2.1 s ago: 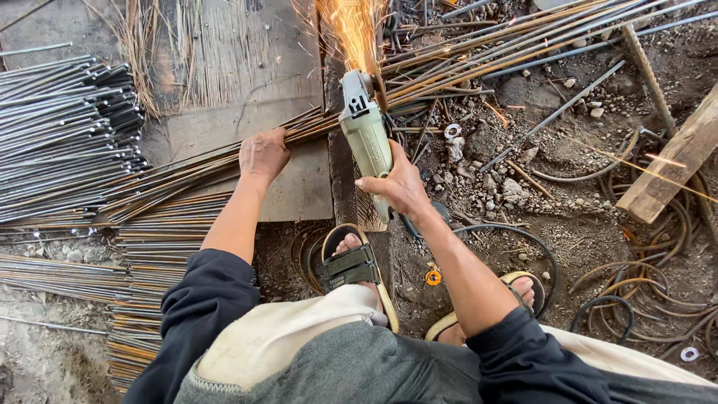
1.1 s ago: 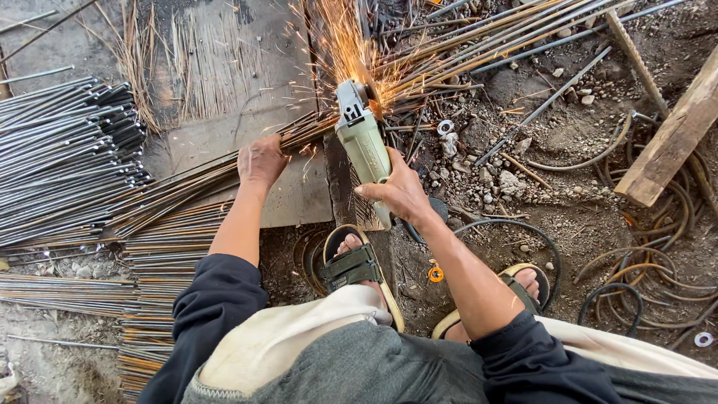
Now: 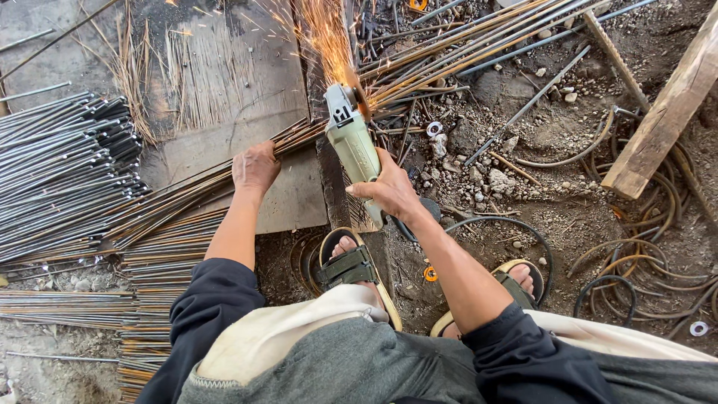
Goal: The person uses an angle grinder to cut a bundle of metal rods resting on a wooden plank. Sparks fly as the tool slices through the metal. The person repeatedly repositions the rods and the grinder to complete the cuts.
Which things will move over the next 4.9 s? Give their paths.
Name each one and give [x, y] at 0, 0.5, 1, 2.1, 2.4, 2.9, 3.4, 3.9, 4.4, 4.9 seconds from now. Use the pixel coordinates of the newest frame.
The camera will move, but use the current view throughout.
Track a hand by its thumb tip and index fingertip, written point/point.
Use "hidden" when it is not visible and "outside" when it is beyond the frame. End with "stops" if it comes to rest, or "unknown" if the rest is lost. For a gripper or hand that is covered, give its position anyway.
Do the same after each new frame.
bundle of rusty metal rods: [229, 175] [227, 175] [227, 175] [228, 173] [228, 174] [228, 174] [225, 173] [227, 174] [227, 177] [213, 182]

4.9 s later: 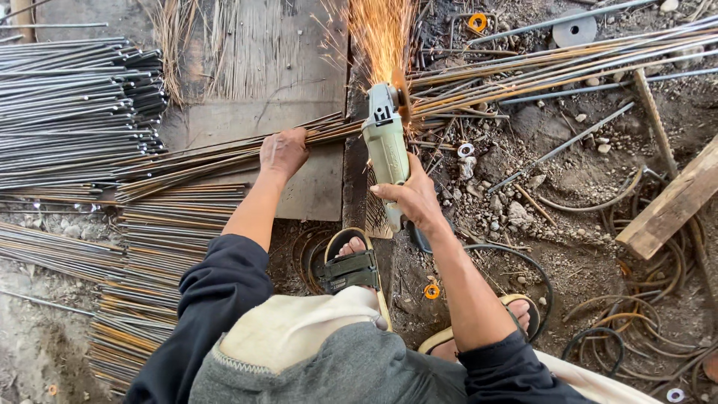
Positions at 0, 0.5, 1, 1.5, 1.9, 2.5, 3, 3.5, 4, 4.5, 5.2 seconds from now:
left hand: [304, 144]/[299, 143] [304, 143]/[300, 143] [304, 144]/[300, 143] [306, 144]/[300, 142] [304, 144]/[301, 142] [306, 143]/[301, 141] [306, 142]/[302, 140] [308, 147]/[302, 144] [313, 152]/[306, 149] stops
right hand: [365, 189]/[396, 154] [369, 187]/[400, 150] [370, 192]/[399, 154] [369, 194]/[398, 155] [368, 190]/[397, 152] [370, 189]/[400, 153] [370, 192]/[398, 154] [368, 188]/[397, 150] [368, 186]/[397, 148] [369, 186]/[396, 148] [375, 199]/[403, 160]

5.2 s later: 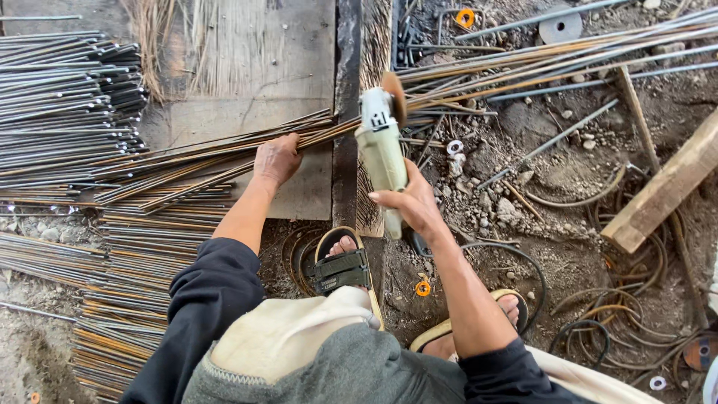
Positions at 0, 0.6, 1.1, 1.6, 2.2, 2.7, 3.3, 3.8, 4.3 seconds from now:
pale green angle grinder: [381, 150] [453, 119] [454, 120] [505, 105] [482, 117] [487, 122] [576, 158] stops
single thin rusty rod: hidden hidden hidden [317, 178] [367, 178] stops
left hand: [304, 151]/[295, 147] [270, 165]/[249, 162] [265, 162]/[248, 161] [363, 181]/[368, 160] [448, 218]/[435, 202] [443, 209]/[440, 205] [437, 119]/[428, 99] [448, 92]/[451, 94] [432, 95]/[456, 83]
right hand: [366, 200]/[393, 159] [425, 164]/[451, 138] [428, 163]/[454, 137] [469, 153]/[495, 127] [443, 158]/[479, 133] [448, 153]/[484, 135] [531, 193]/[588, 183] [527, 187]/[592, 188] [528, 188]/[592, 188]

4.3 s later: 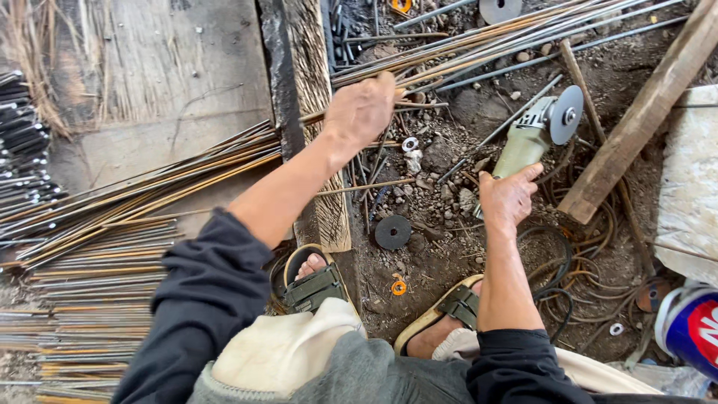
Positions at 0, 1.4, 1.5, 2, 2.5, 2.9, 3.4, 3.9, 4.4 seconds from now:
pale green angle grinder: [527, 144] [506, 154] [506, 154] [506, 154] [506, 154] [506, 154] [506, 154] [506, 154] [515, 155]
bundle of long gray steel rods: [482, 47] [401, 63] [401, 63] [401, 63] [401, 63] [394, 67] [384, 78] [403, 79] [389, 104]
single thin rusty rod: [320, 194] [262, 199] [264, 200] [284, 164] [238, 137] [240, 135] hidden hidden hidden
left hand: [376, 99]/[400, 81] [239, 206]/[232, 202] [229, 206]/[229, 207] [245, 179]/[238, 171] [220, 153]/[217, 143] [220, 148]/[218, 136] [252, 148]/[224, 145] [256, 146]/[225, 150] [213, 193]/[186, 203]
right hand: [486, 174]/[545, 168] [488, 152]/[553, 162] [479, 132]/[534, 130] [319, 166]/[317, 152] [283, 125]/[283, 122] [281, 123]/[281, 120] [266, 124]/[263, 130] [277, 133]/[276, 119] [524, 125]/[534, 123]

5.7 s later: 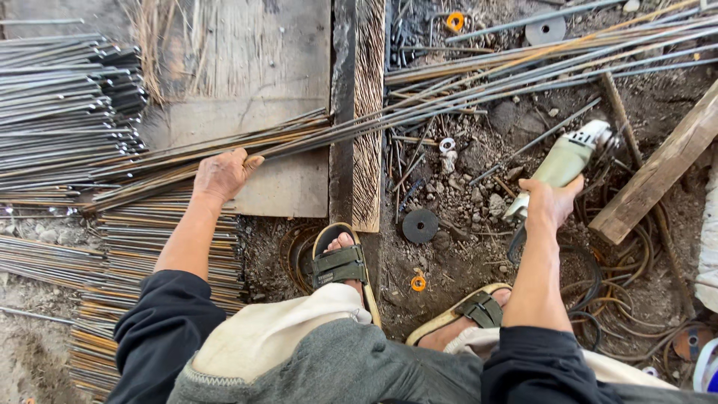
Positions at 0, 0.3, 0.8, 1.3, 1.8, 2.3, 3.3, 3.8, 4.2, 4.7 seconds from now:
pale green angle grinder: [563, 163] [589, 133] [485, 112] [441, 122] [448, 117] [452, 112] [381, 127] [366, 141] stops
bundle of long gray steel rods: [438, 103] [442, 103] [435, 107] [411, 110] [412, 108] [425, 102] stops
left hand: [261, 160]/[240, 165] [262, 161]/[241, 165] [258, 157]/[243, 166] [259, 158]/[243, 160] [256, 152]/[247, 164] [256, 171]/[238, 165] [383, 216]/[389, 232] [334, 178]/[317, 169] [315, 150]/[292, 147] [315, 150]/[292, 150]
right hand: [524, 182]/[581, 173] [535, 158]/[586, 141] [446, 157]/[485, 119] [413, 169]/[453, 125] [422, 166]/[462, 120] [425, 161]/[467, 114] [360, 178]/[403, 130] [356, 193]/[386, 145] [356, 185]/[385, 140] [356, 186]/[386, 141]

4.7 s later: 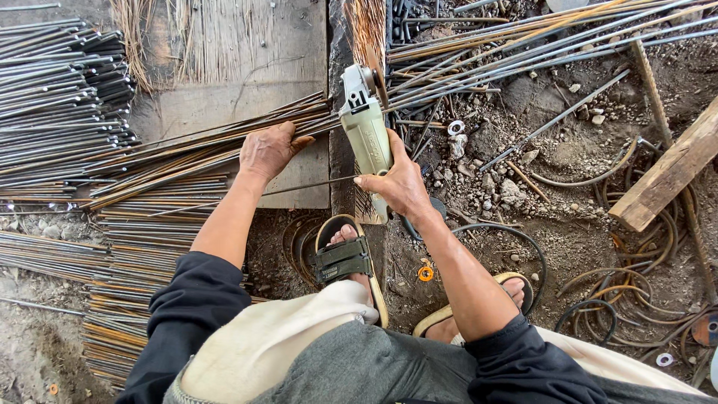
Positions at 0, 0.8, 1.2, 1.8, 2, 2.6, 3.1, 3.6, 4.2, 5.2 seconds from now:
pale green angle grinder: [366, 130] [369, 137] [373, 147] [372, 145] [368, 138] [371, 140] [373, 149] [367, 134] stops
bundle of long gray steel rods: [429, 89] [439, 91] [445, 93] stops
right hand: [353, 180]/[385, 129] [358, 186]/[386, 133] [361, 194]/[390, 143] [359, 192]/[390, 141] [358, 185]/[390, 135] [356, 187]/[388, 137] [358, 195]/[389, 145] [355, 180]/[387, 131] [358, 186]/[387, 135] [353, 182]/[385, 133]

